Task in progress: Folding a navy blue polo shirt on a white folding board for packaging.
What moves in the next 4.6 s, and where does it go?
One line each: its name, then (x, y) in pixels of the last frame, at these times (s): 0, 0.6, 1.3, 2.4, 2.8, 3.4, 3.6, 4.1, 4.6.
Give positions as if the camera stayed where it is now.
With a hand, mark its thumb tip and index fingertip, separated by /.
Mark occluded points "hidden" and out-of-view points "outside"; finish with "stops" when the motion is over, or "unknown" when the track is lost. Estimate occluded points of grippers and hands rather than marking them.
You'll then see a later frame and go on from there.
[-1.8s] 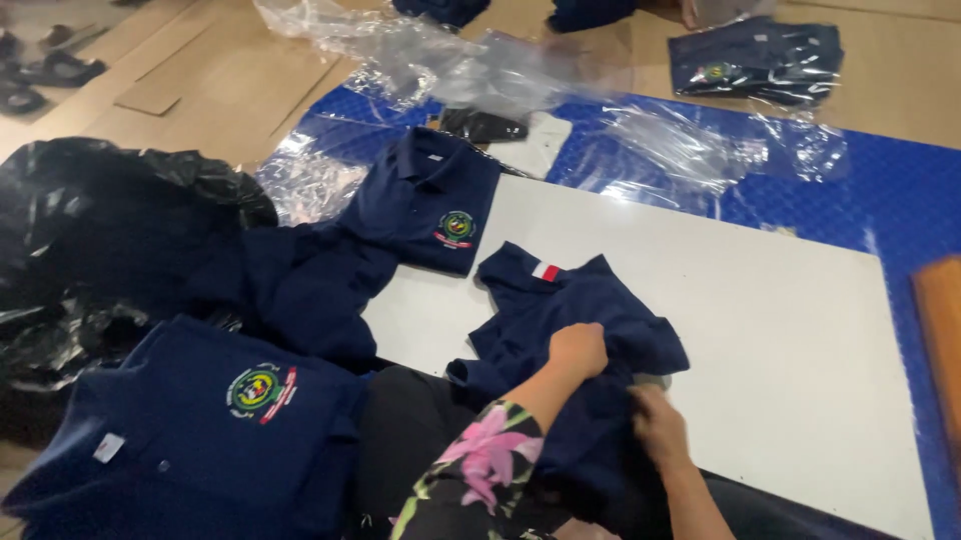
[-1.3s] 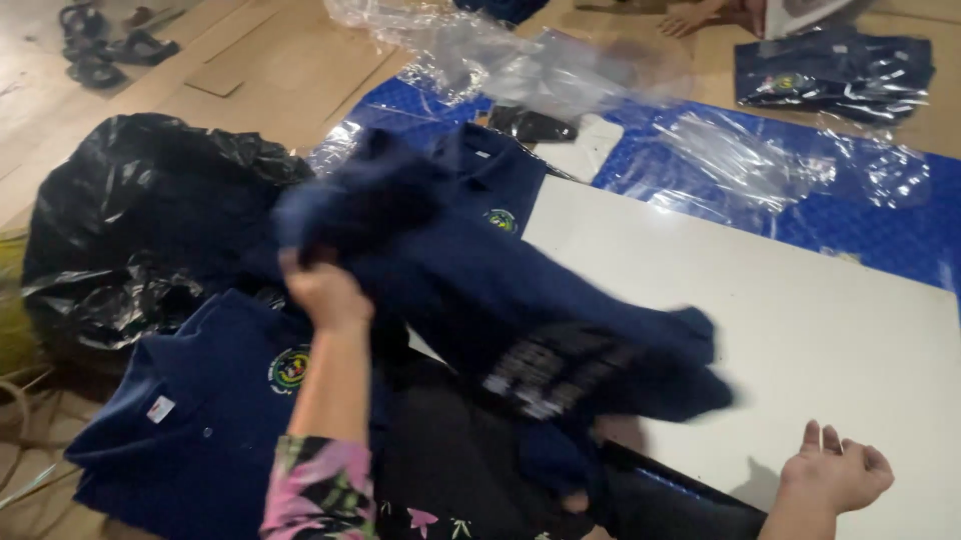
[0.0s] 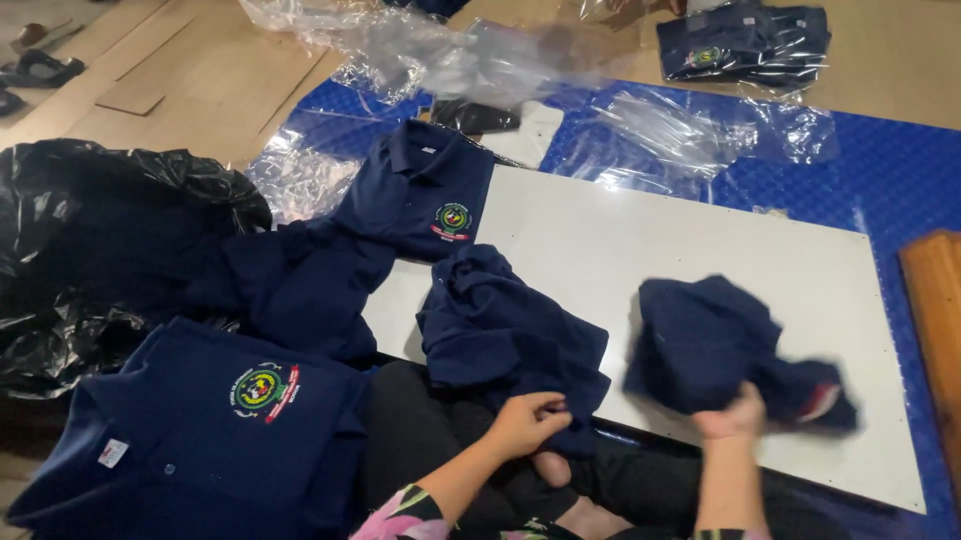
navy blue polo shirt: (508, 337) (503, 344) (663, 318) (612, 310) (594, 331) (682, 136) (679, 167) (674, 293) (672, 296)
navy blue polo shirt: (721, 348) (250, 222) (190, 257) stops
left hand: (567, 419)/(565, 398) (333, 331)/(300, 272) (528, 389)/(523, 328) (480, 325)/(453, 313) (460, 335)/(468, 330) (526, 101)/(497, 63) (522, 180)/(491, 131) (522, 348)/(498, 343) (520, 359)/(505, 360)
right hand: (711, 360)/(709, 353) (573, 388)/(581, 364) (833, 411)/(862, 392) (695, 385)/(690, 361) (733, 429)/(722, 426) (903, 213)/(931, 188) (901, 285)/(905, 254) (749, 388)/(753, 366) (535, 456)/(530, 423)

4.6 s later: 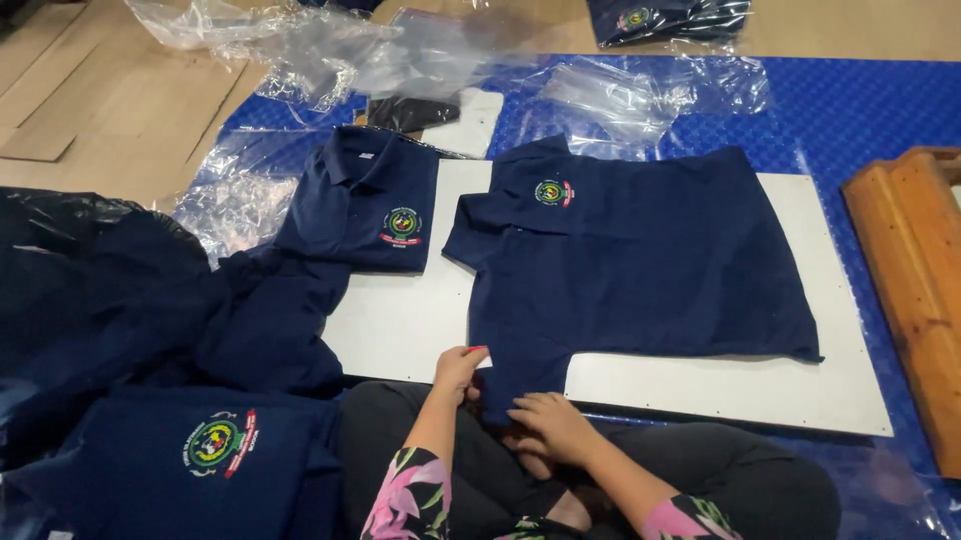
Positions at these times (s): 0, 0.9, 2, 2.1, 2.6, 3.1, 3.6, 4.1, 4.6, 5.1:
navy blue polo shirt: (631, 262) (607, 274) (633, 261) (625, 262) (629, 270) (648, 313) (638, 312) (622, 290) (620, 280) (626, 296)
left hand: (489, 351)/(477, 354) (451, 338)/(455, 353) (461, 335)/(459, 342) (460, 340)/(466, 348) (471, 292)/(457, 307) (462, 336)/(450, 341) (436, 328)/(433, 321) (470, 283)/(480, 274) (482, 261)/(488, 254) (465, 274)/(450, 256)
right hand: (517, 446)/(508, 414) (704, 333)/(702, 327) (829, 325)/(830, 329) (821, 342)/(820, 346) (809, 329)/(835, 336) (752, 332)/(777, 311) (497, 390)/(484, 360) (514, 222)/(510, 221) (513, 224)/(511, 209) (493, 248)/(501, 226)

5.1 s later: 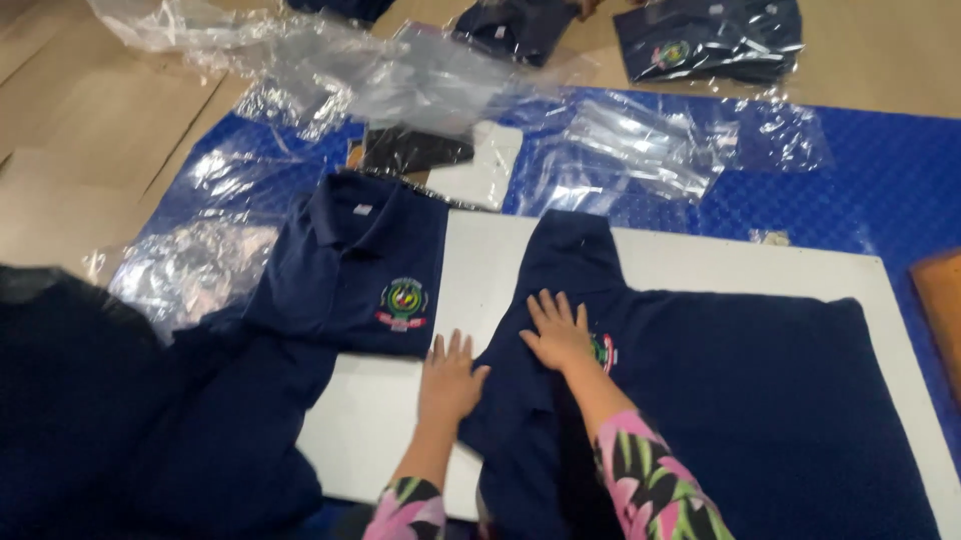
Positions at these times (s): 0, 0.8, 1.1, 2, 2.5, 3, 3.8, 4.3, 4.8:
navy blue polo shirt: (691, 413) (696, 432) (691, 420) (679, 410) (680, 412) (680, 418) (698, 439) (719, 457) (711, 448)
left hand: (489, 367)/(469, 339) (457, 398)/(479, 371) (454, 394)/(477, 367) (472, 372)/(483, 364) (485, 363)/(490, 371) (475, 356)/(479, 362) (488, 415)/(487, 414) (472, 413)/(467, 394) (475, 419)/(468, 438)
right hand: (522, 330)/(530, 300) (510, 442)/(506, 429) (497, 442)/(501, 421) (506, 386)/(504, 384) (532, 360)/(527, 347) (484, 443)/(493, 430) (521, 496)/(517, 489) (568, 505)/(569, 517) (516, 408)/(517, 404)

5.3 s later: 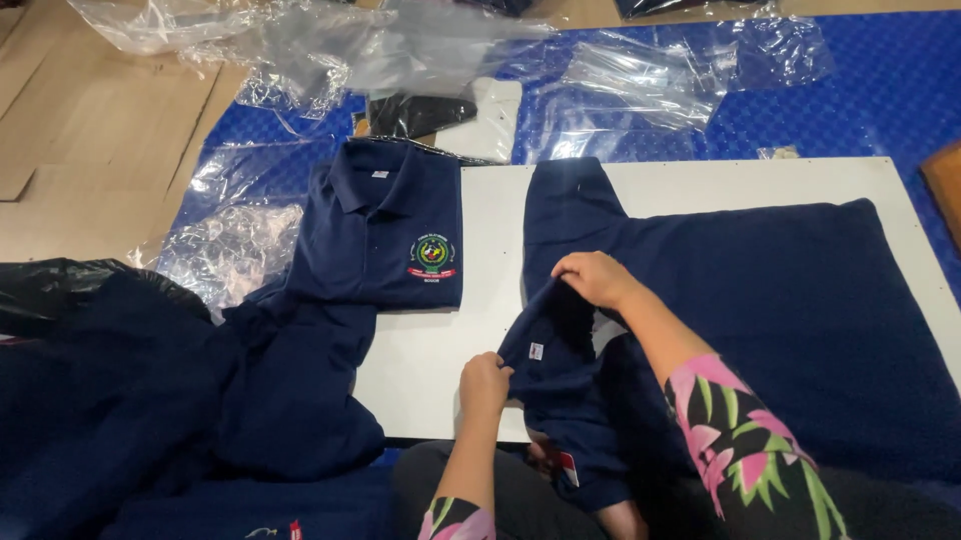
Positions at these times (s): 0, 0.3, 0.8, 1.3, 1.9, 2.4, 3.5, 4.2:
navy blue polo shirt: (728, 337) (725, 332) (732, 334) (702, 334) (715, 336) (708, 332) (708, 346) (712, 339)
left hand: (509, 370)/(499, 364) (502, 379)/(495, 369) (489, 323)/(479, 314) (527, 356)/(535, 339) (564, 354)/(552, 352) (557, 354)/(551, 355) (562, 353)/(549, 351) (554, 356)/(548, 349)
right hand: (561, 274)/(554, 276) (559, 271)/(554, 269) (638, 318)/(648, 296) (692, 338)/(720, 312) (566, 333)/(571, 337) (565, 354)/(565, 356) (559, 347)/(562, 344) (566, 351)/(565, 353)

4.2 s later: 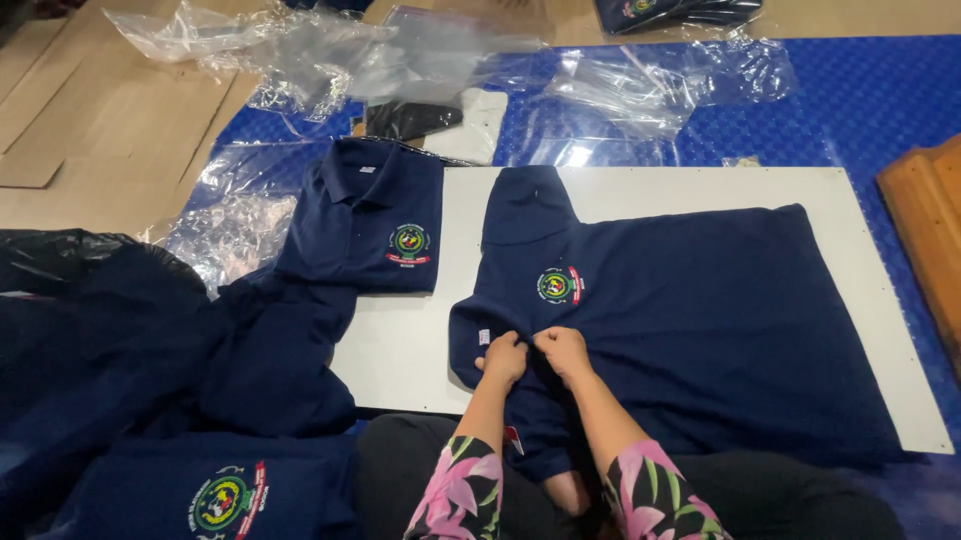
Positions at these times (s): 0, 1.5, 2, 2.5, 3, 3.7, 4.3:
navy blue polo shirt: (668, 330) (662, 331) (658, 327) (656, 319) (660, 316) (647, 335) (629, 324)
left hand: (523, 342)/(520, 337) (522, 343)/(509, 349) (516, 341)/(504, 349) (498, 360)/(485, 363) (497, 352)/(468, 357) (478, 284)/(488, 265) (453, 265)/(446, 284)
right hand: (534, 338)/(534, 340) (524, 338)/(527, 343) (552, 341)/(541, 332) (732, 337)/(749, 313) (736, 325)/(765, 304) (771, 267)/(786, 248) (789, 253)/(813, 253)

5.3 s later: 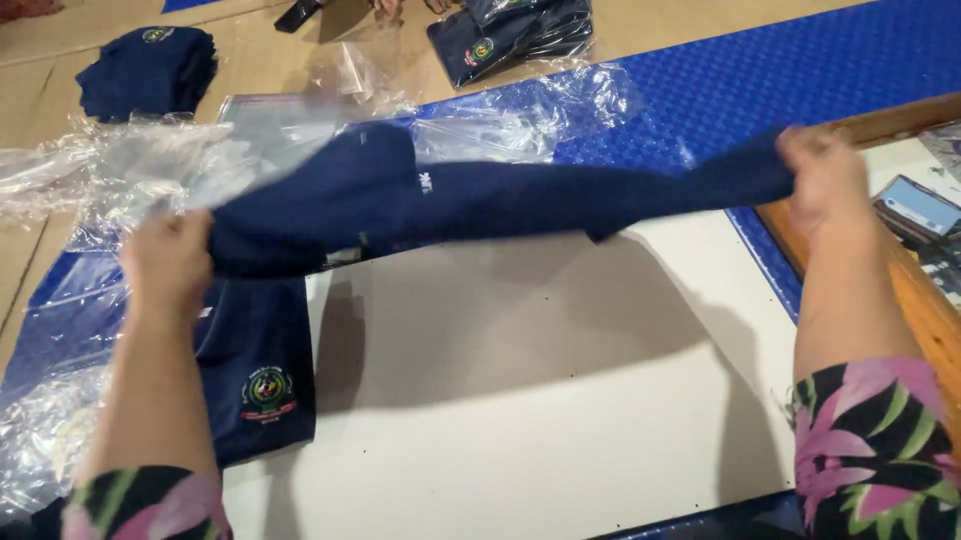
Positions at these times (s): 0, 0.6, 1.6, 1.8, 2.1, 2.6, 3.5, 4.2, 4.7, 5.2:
navy blue polo shirt: (480, 202) (529, 367) (526, 381) (524, 379) (524, 384) (573, 382) (591, 389) (582, 387) (584, 377) (570, 399)
left hand: (201, 210)/(198, 255) (351, 467)/(334, 471) (342, 479)/(337, 481) (355, 484)/(347, 478) (344, 477)/(339, 472) (396, 504)/(391, 508) (484, 530)/(477, 472) (385, 457)/(417, 455) (403, 467)/(395, 464) (432, 401)/(404, 373)
right hand: (784, 137)/(782, 138) (743, 396)/(745, 406) (748, 400)/(751, 382) (750, 395)/(744, 374) (752, 378)/(751, 359) (784, 381)/(807, 385) (475, 412)/(472, 405) outside/(515, 533) (504, 491)/(495, 470) (625, 318)/(626, 304)

